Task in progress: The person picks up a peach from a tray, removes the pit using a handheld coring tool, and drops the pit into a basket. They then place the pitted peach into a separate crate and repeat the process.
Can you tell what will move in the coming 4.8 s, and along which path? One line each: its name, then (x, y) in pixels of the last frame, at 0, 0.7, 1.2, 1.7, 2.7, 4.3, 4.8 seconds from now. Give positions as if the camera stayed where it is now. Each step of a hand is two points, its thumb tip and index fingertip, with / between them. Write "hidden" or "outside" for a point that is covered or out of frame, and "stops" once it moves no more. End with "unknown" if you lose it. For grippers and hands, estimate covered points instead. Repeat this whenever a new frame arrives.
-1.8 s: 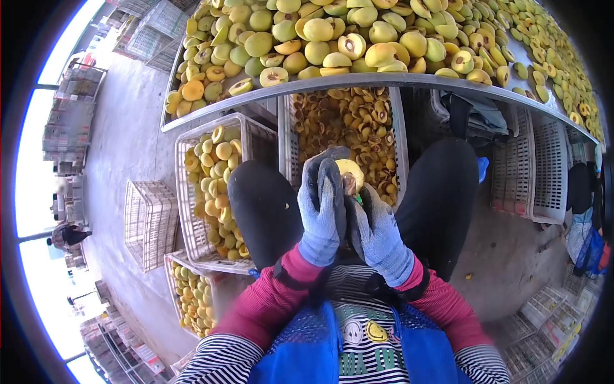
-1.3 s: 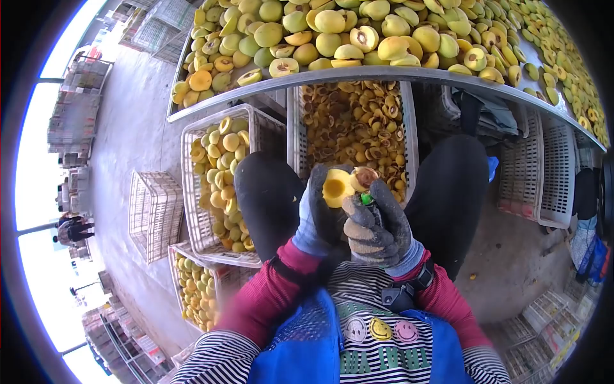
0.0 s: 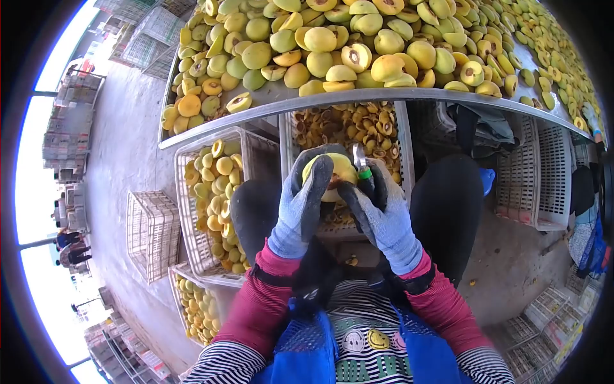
green-handled coring tool: (365, 173) (369, 217) hidden hidden hidden (355, 228) (349, 211)
yellow-green peach half: (331, 176) (348, 199) (350, 200) (354, 201) (352, 201) (253, 214) hidden
left hand: (323, 164)/(334, 150) (341, 190)/(345, 179) (353, 194)/(354, 187) (358, 192)/(356, 181) (355, 195)/(347, 179) (241, 211)/(235, 196) (252, 94)/(231, 92)
right hand: (347, 192)/(352, 170) (361, 231)/(366, 220) (362, 236)/(366, 221) (372, 237)/(368, 222) (374, 233)/(370, 211) (366, 217)/(352, 243) (356, 202)/(337, 217)

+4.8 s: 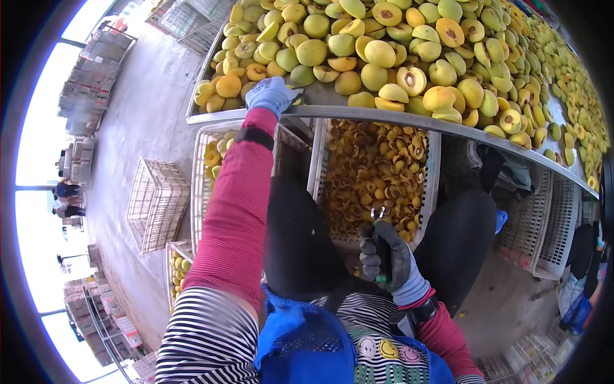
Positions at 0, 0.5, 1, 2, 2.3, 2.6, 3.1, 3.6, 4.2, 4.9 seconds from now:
green-handled coring tool: (378, 228) (374, 209) (369, 246) hidden hidden hidden hidden (359, 214) (380, 200) (372, 215)
yellow peach half: (293, 98) (360, 192) (377, 220) hidden hidden hidden hidden hidden hidden hidden
yellow peach half: (393, 93) (393, 93) (393, 93) hidden hidden hidden hidden hidden (367, 184) (359, 203)
brown peach pit: hidden hidden hidden hidden hidden hidden hidden hidden (368, 188) (361, 206)
left hand: (300, 90)/(277, 82) (352, 180)/(356, 169) (378, 208)/(380, 197) (239, 210)/(226, 194) (213, 229)/(210, 222) (290, 181)/(273, 167) (412, 96)/(388, 64) (408, 92)/(397, 71) (357, 167)/(366, 164) (345, 205)/(348, 183)
right hand: (386, 222)/(366, 232) (366, 224)/(368, 204) (380, 236)/(360, 260) (340, 225)/(335, 232) (329, 232)/(328, 237) (343, 231)/(341, 236) (363, 223)/(360, 229) (355, 214)/(353, 218) (377, 208)/(379, 202) (364, 223)/(366, 220)

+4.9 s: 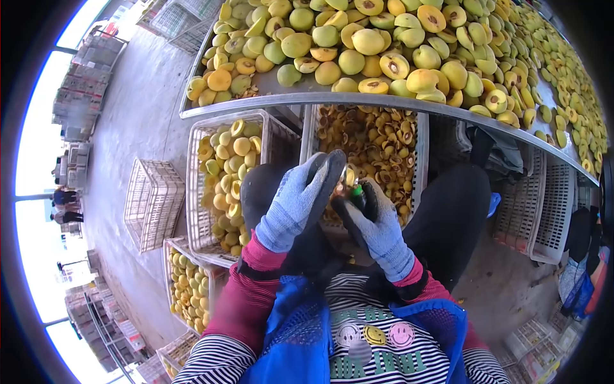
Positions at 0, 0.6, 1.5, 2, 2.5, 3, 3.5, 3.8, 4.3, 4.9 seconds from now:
green-handled coring tool: (357, 190) (352, 213) (342, 223) (327, 231) (345, 216) (368, 182) (354, 178) (357, 186) (358, 194) (359, 203)
yellow peach half: (343, 180) (336, 194) (342, 199) (331, 207) (281, 212) hidden hidden hidden hidden hidden
green peach half: (289, 75) (289, 75) (289, 75) (289, 75) (289, 75) (310, 112) (338, 165) (346, 171) (354, 183) hidden
brown peach pit: (346, 182) (338, 198) hidden hidden (340, 200) hidden hidden hidden hidden hidden
left hand: (330, 181)/(332, 160) (315, 183)/(327, 171) (332, 190)/(337, 182) (316, 197)/(325, 193) (255, 202)/(258, 190) (300, 75)/(284, 62) (320, 152)/(334, 147) (332, 158)/(340, 151) (352, 171)/(361, 156) (241, 154)/(229, 150)
right hand: (348, 198)/(352, 196) (343, 221)/(353, 215) (352, 212)/(339, 239) (338, 222)/(331, 250) (356, 209)/(344, 232) (374, 186)/(354, 191) (346, 189)/(351, 189) (352, 197)/(354, 195) (370, 199)/(347, 198) (368, 196)/(355, 218)

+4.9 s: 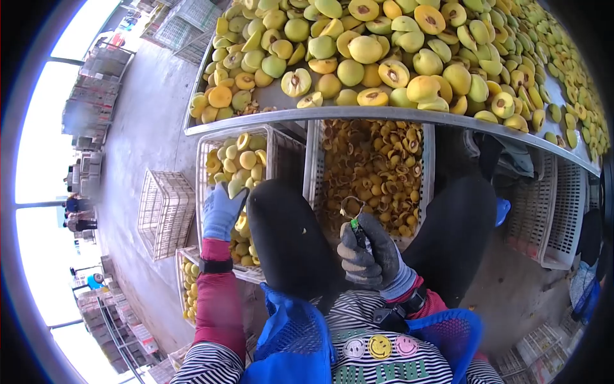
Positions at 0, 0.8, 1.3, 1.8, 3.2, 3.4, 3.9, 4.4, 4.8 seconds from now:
green-handled coring tool: (355, 224) (378, 166) (351, 215) (361, 215) (347, 238) (354, 225) (367, 204) (375, 199) (365, 180)
large pale peach half: (296, 83) (341, 167) (322, 200) (343, 205) hidden hidden hidden hidden hidden
orange-yellow peach half: (328, 85) (328, 85) (328, 85) (328, 85) (328, 85) (328, 85) (331, 85) (301, 87) (351, 165)
brown peach pit: hidden (347, 172) (340, 200) (348, 201) (343, 222) (350, 198) hidden hidden hidden
left hand: (242, 174)/(231, 169) (320, 162)/(328, 145) (316, 194)/(318, 178) (347, 189)/(353, 179) (237, 195)/(230, 191) (316, 97)/(303, 97) (342, 102)/(319, 75) (309, 100)/(291, 80) (337, 146)/(344, 138)
right hand: (365, 216)/(350, 240) (361, 173)/(356, 173) (344, 225)/(348, 216) (355, 221)/(347, 220) (360, 231)/(343, 259) (367, 218)/(348, 241) (377, 203)/(360, 214) (381, 197)/(361, 210) (360, 189)/(364, 187)

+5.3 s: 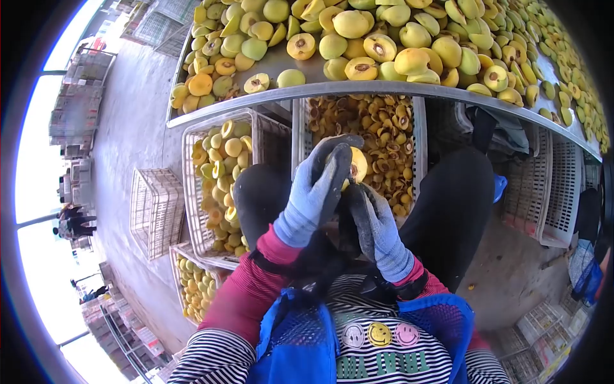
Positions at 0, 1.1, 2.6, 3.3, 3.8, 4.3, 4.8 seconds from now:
green-handled coring tool: hidden (339, 201) (344, 182) (342, 213) hidden hidden hidden
pale yellow peach half: (257, 84) (257, 84) (301, 164) (329, 193) (326, 193) (329, 201) (337, 201)
orange-yellow peach half: (352, 167) (289, 207) hidden hidden hidden hidden hidden
brown peach pit: (256, 84) (256, 84) (297, 166) (331, 199) hidden hidden hidden
left hand: (339, 151)/(348, 141) (279, 199)/(269, 189) (277, 153)/(302, 146) (313, 186)/(321, 166) (313, 182)/(320, 165) (316, 190)/(323, 169) (323, 195)/(326, 172)
right hand: (350, 195)/(345, 185) (354, 197)/(334, 223) (335, 194)/(336, 193) (338, 224)/(336, 212) (336, 218)/(326, 217) (330, 234)/(319, 229) (340, 228)/(329, 226)

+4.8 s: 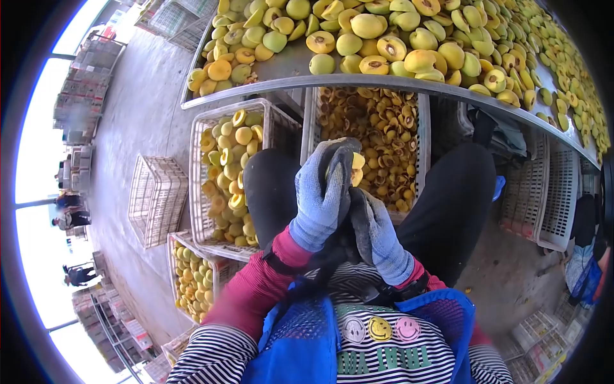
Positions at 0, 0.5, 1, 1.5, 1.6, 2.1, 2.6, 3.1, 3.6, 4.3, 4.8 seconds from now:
green-handled coring tool: hidden (356, 189) (364, 168) (379, 142) (377, 150) (395, 149) (375, 175) (374, 173) (370, 172) (364, 171) (360, 111)
pale yellow peach half: (354, 169) (322, 175) hidden hidden hidden hidden hidden hidden hidden hidden hidden
green peach half: (321, 64) (321, 64) (324, 58) (365, 120) (364, 135) (355, 148) (362, 155) (360, 151) (366, 169) hidden hidden
left hand: (342, 162)/(344, 143) (298, 162)/(311, 151) (330, 67)/(305, 54) (351, 112)/(367, 101) (352, 124)/(360, 113) (336, 141)/(343, 131) (342, 154)/(340, 141) (345, 154)/(343, 138) (358, 153)/(365, 145) (228, 174)/(217, 165) outside
right hand: (355, 196)/(343, 197) (366, 180)/(351, 209) (371, 165)/(352, 186) (370, 147)/(374, 152) (369, 153)/(374, 159) (373, 163)/(382, 156) (368, 182)/(374, 173) (366, 185)/(371, 167) (374, 182)/(357, 184) (373, 163)/(360, 193) (359, 114)/(362, 120)

